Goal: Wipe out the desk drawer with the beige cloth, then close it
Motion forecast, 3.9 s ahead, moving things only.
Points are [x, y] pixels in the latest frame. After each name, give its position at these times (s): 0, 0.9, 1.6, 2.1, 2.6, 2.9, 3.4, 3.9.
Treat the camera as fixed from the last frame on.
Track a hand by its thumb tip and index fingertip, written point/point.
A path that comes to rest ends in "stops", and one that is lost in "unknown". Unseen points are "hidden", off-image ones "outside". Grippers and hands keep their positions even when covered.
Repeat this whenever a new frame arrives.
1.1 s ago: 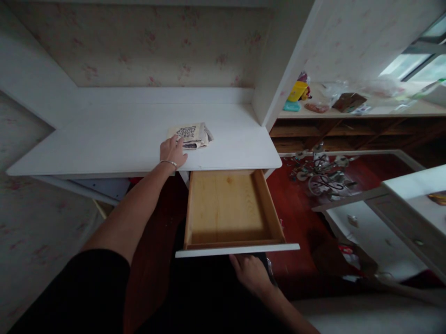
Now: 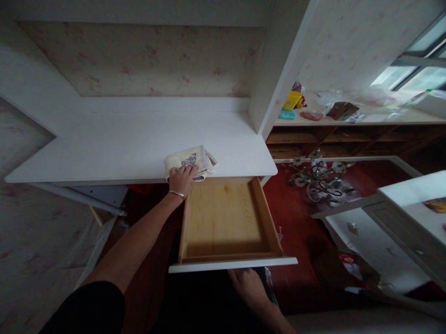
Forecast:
beige printed cloth: [190, 163] [216, 196] [241, 225] [211, 222] [216, 196] [238, 198] [243, 224] [212, 224]
left hand: [192, 176]/[197, 167] [219, 208]/[226, 196] [254, 247]/[253, 242] [205, 238]/[211, 236] [218, 208]/[222, 202] [242, 212]/[246, 207] [239, 248]/[249, 247] [202, 237]/[207, 238]

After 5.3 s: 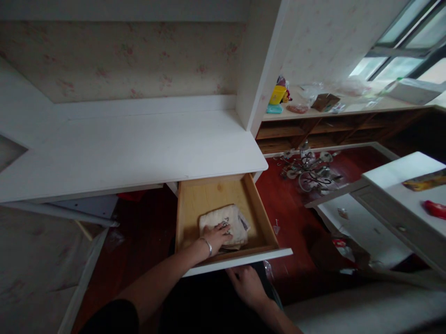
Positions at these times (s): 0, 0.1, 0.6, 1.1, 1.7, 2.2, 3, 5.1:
beige printed cloth: [223, 226] [213, 227] [207, 196] [236, 203] [207, 223] [207, 195] [211, 195] hidden
left hand: [218, 247]/[233, 239] [205, 249]/[221, 237] [210, 209]/[214, 198] [242, 223]/[251, 211] [200, 245]/[215, 232] [207, 208]/[217, 199] [211, 205]/[214, 199] unknown

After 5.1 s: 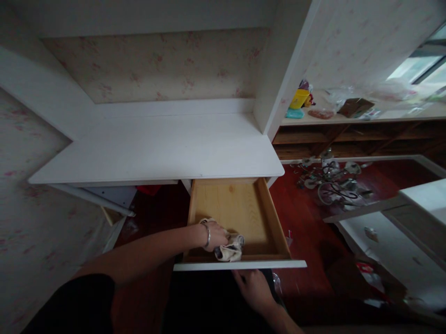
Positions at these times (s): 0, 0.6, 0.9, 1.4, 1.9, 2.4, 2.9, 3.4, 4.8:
beige printed cloth: hidden [204, 204] [206, 208] [209, 214] [224, 188] [259, 190] [257, 245] [200, 226] hidden

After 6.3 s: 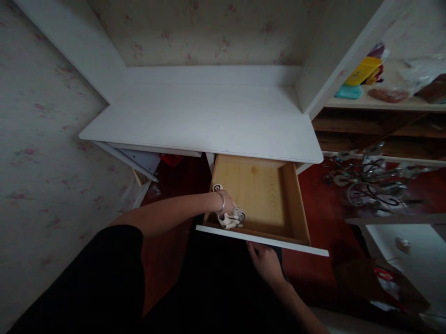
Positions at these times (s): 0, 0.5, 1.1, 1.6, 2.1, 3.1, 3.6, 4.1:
beige printed cloth: [229, 212] [226, 174] [213, 178] [225, 218] [307, 237] [307, 237] [307, 237] [212, 211]
left hand: [222, 213]/[223, 213] [225, 173]/[226, 176] [211, 186]/[220, 184] [218, 222]/[217, 224] [299, 242]/[292, 237] unknown

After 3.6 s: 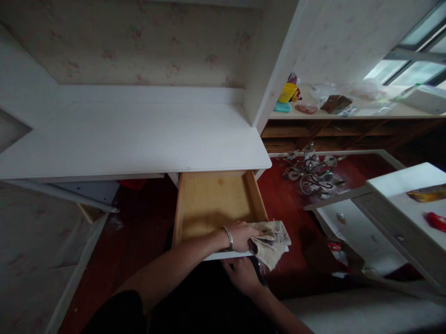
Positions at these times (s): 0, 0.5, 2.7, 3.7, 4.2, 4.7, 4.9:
beige printed cloth: [268, 241] [177, 239] [175, 229] [188, 211] [189, 183] [232, 178] [244, 180]
wooden drawer with white front: [220, 215] [223, 215] [221, 201] [214, 183] [211, 174] stops
left hand: [254, 249]/[264, 243] [174, 239]/[180, 242] [168, 247]/[184, 227] [185, 208]/[185, 203] [189, 178]/[189, 174] [233, 173]/[235, 171] [245, 175]/[247, 174]
right hand: [224, 259]/[223, 268] [223, 260]/[222, 269] [221, 235]/[218, 237] unknown

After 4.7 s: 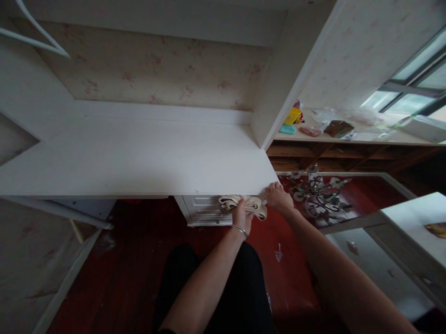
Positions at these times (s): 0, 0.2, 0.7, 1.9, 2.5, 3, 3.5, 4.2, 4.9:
beige printed cloth: [243, 205] [255, 207] [211, 214] [236, 211] [207, 205] [259, 207] [212, 211] [200, 187] [186, 159]
left hand: [245, 199]/[247, 197] [256, 201]/[258, 200] [210, 208]/[209, 204] [238, 206]/[239, 202] [209, 200]/[206, 195] [261, 200]/[264, 197] [215, 207]/[214, 203] unknown

